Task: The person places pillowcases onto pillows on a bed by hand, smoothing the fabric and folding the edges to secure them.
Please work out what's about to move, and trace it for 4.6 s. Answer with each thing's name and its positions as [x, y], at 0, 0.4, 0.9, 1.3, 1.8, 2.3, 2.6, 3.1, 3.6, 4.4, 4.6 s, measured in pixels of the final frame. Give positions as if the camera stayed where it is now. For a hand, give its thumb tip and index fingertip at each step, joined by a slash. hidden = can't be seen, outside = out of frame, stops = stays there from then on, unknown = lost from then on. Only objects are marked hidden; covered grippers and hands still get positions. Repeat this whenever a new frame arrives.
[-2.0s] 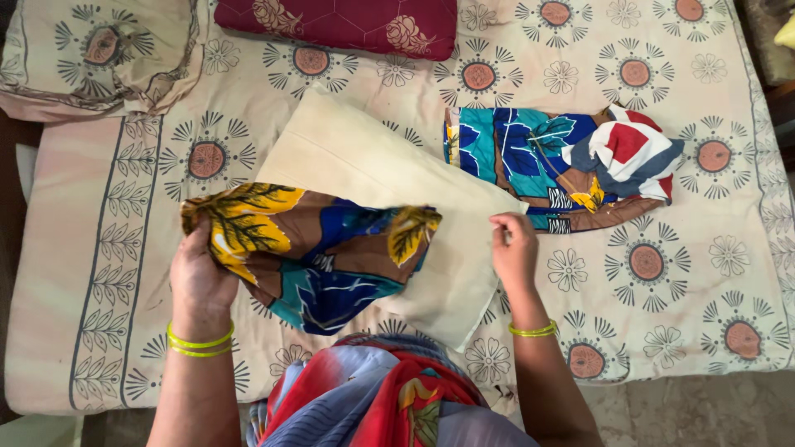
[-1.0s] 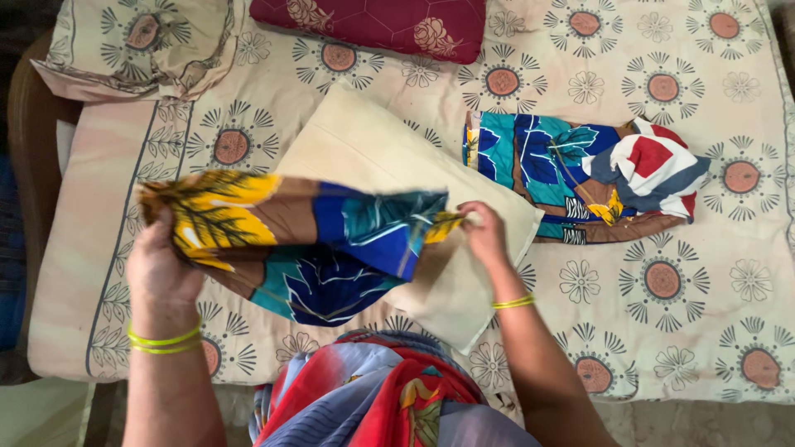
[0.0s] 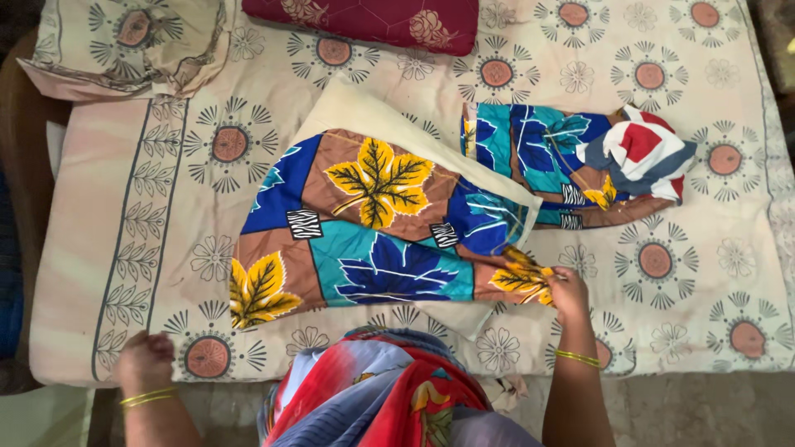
blue and brown leaf-print pillowcase: [379, 230] [378, 231] [378, 230] [380, 207] [398, 187] [388, 122] [293, 151] [291, 171] [285, 170] [68, 49] [146, 71]
left hand: [144, 322]/[146, 325] [284, 297]/[238, 294] [264, 291]/[255, 301] [112, 188]/[104, 167] [119, 140]/[125, 117] [115, 97]/[77, 61] [83, 144]/outside [355, 260]/[346, 214] [294, 197]/[308, 200] outside [141, 189]/[85, 186]
right hand: [547, 271]/[549, 266] [519, 294]/[519, 300] [551, 282]/[532, 284] [707, 273]/[672, 243] [789, 229]/[769, 184] [751, 139]/[725, 113] [565, 195]/[555, 188] [343, 241]/[352, 250] [397, 234]/[424, 197] unknown

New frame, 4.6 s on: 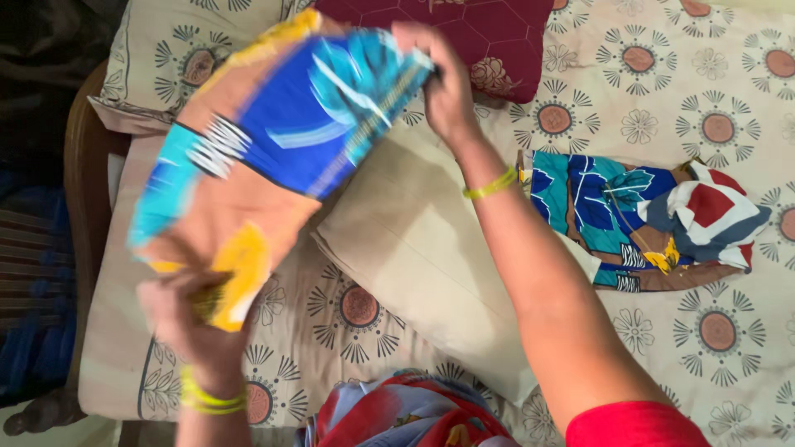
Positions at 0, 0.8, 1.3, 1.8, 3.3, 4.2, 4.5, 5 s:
blue and brown leaf-print pillowcase: [267, 155] [317, 165] [290, 155] [278, 155] [275, 153] [300, 167] [298, 156] [295, 152]
plain cream pillow: [435, 261] [470, 257] [463, 241] [466, 260] [444, 278] [463, 266] [445, 255] [450, 232]
left hand: [261, 277]/[213, 278] [389, 246]/[400, 233] [328, 189]/[304, 159] [297, 199]/[286, 153] [338, 149]/[329, 146] [338, 272]/[316, 267] [280, 231]/[280, 227] [272, 199]/[270, 190]
right hand: [419, 69]/[407, 53] [461, 172]/[480, 165] [462, 177]/[478, 175] [521, 221]/[518, 221] [387, 220]/[399, 199] [383, 334]/[358, 307] [379, 303]/[361, 282] [411, 262]/[409, 233]

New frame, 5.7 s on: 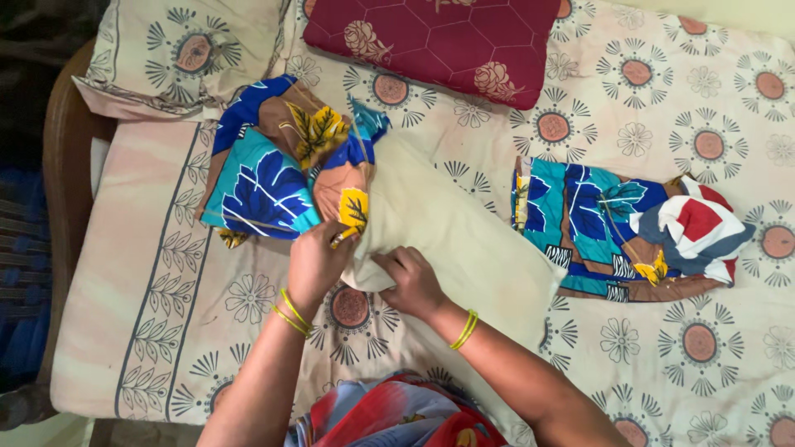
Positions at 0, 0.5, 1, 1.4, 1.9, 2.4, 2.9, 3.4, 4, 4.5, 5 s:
blue and brown leaf-print pillowcase: [292, 161] [319, 176] [302, 181] [294, 179] [288, 174] [314, 205] [321, 182] [317, 184] [318, 186] [322, 177] [327, 173]
plain cream pillow: [447, 242] [461, 261] [439, 270] [430, 275] [431, 282] [449, 320] [434, 293] [435, 285] [436, 284] [450, 277] [447, 276]
left hand: [352, 236]/[343, 225] [391, 274]/[390, 265] [349, 269]/[333, 252] [388, 214]/[362, 184] [378, 179]/[366, 154] [442, 251]/[454, 228] [336, 284]/[322, 259] [308, 282]/[296, 265] [303, 286]/[304, 276] [305, 257]/[303, 234] [321, 240]/[316, 233]
right hand: [385, 287]/[373, 254] [357, 283]/[350, 261] [412, 234]/[419, 213] [429, 223]/[444, 208] [422, 253]/[434, 231] [447, 245]/[441, 232] [459, 235]/[465, 220] [369, 350]/[348, 326] [373, 319]/[372, 309] [390, 292]/[396, 275] [416, 279]/[423, 262]

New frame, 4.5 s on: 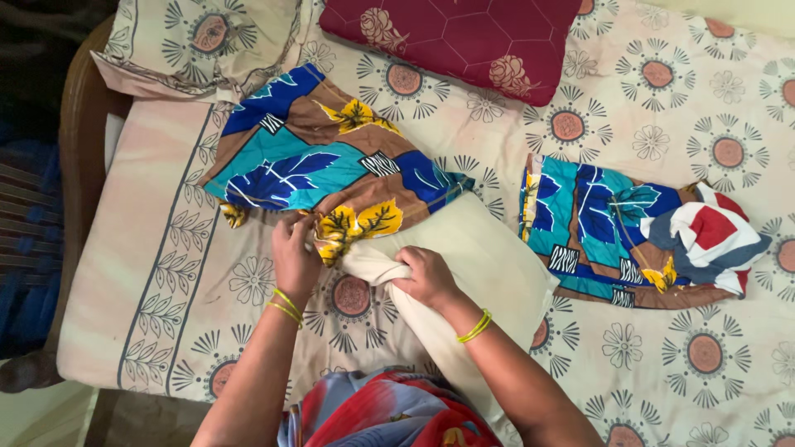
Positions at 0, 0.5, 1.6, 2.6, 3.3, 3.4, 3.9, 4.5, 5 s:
blue and brown leaf-print pillowcase: [329, 161] [335, 158] [347, 142] [345, 153] [354, 170] [356, 174] [340, 205] [341, 205] [325, 200]
plain cream pillow: [453, 267] [451, 265] [455, 258] [479, 267] [483, 276] [480, 281] [451, 299] stops
left hand: [310, 241]/[308, 218] [326, 225]/[322, 217] [352, 164]/[352, 152] [399, 211]/[394, 196] [385, 233]/[377, 224] [396, 251]/[387, 246] [341, 320]/[337, 297] [378, 279]/[371, 261] [432, 204]/[421, 198]
right hand: [393, 280]/[400, 263] [419, 267]/[427, 251] [447, 259]/[457, 253] [414, 224]/[418, 195] [384, 270]/[399, 235] [385, 275]/[391, 251] [432, 258]/[434, 242] [463, 241]/[483, 234] [453, 280]/[480, 255]

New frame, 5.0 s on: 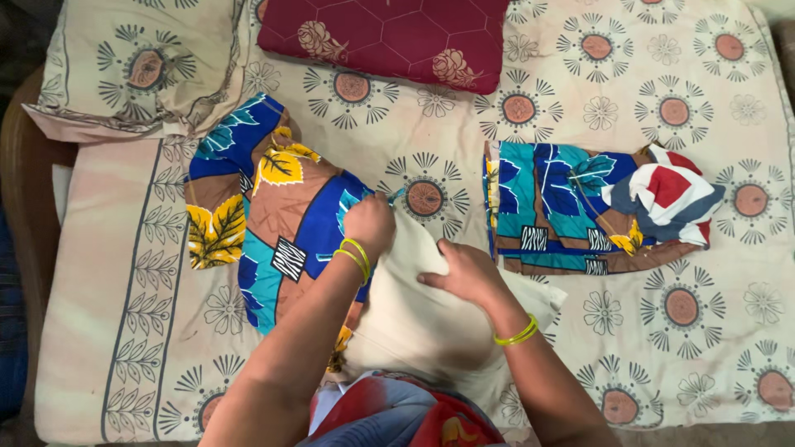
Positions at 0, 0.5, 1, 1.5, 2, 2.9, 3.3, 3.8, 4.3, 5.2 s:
blue and brown leaf-print pillowcase: [283, 221] [307, 231] [313, 222] [314, 225] [317, 229] [317, 250] [315, 254] [315, 261] [309, 266] [295, 247]
plain cream pillow: [416, 298] [438, 327] [428, 307] [435, 300] [443, 303] [460, 314] [453, 311] [436, 312] [440, 314] [443, 286]
left hand: [392, 209]/[380, 205] [435, 261]/[435, 245] [350, 326]/[342, 300] [327, 349]/[325, 340] [329, 347]/[332, 339] [409, 363]/[411, 353] [388, 363]/[388, 356] [377, 383]/[370, 380] [386, 345]/[370, 318] [381, 223]/[378, 214]
right hand: [419, 281]/[444, 252] [435, 276]/[443, 265] [425, 274]/[435, 249] [378, 363]/[368, 341] [375, 349]/[376, 347] [367, 336]/[369, 331] [355, 351]/[357, 341] [445, 320]/[462, 304] [486, 298]/[495, 295] [461, 316]/[480, 294]

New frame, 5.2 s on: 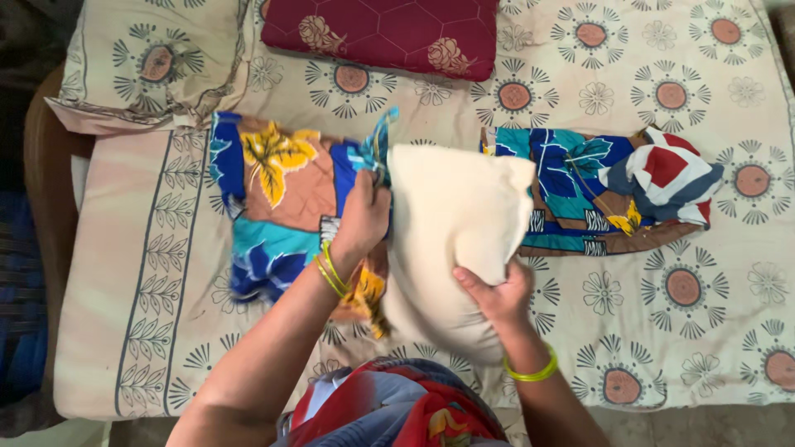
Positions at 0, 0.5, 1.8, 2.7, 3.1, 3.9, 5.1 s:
blue and brown leaf-print pillowcase: [298, 211] [313, 66] [311, 147] [309, 159] [314, 163] [343, 173] [337, 190]
plain cream pillow: [441, 242] [402, 192] [375, 275] [366, 294] [366, 296] [377, 295] [381, 312]
left hand: [382, 188]/[378, 179] [333, 176]/[343, 155] [289, 228]/[273, 222] [293, 240]/[287, 228] [253, 251]/[253, 234] [264, 287]/[260, 284] [286, 263]/[281, 256]
right hand: [459, 269]/[477, 250] [435, 305]/[455, 298] [372, 386]/[362, 380] [419, 200]/[422, 190] [426, 206]/[420, 203] [484, 221]/[482, 212] [446, 249]/[443, 245]

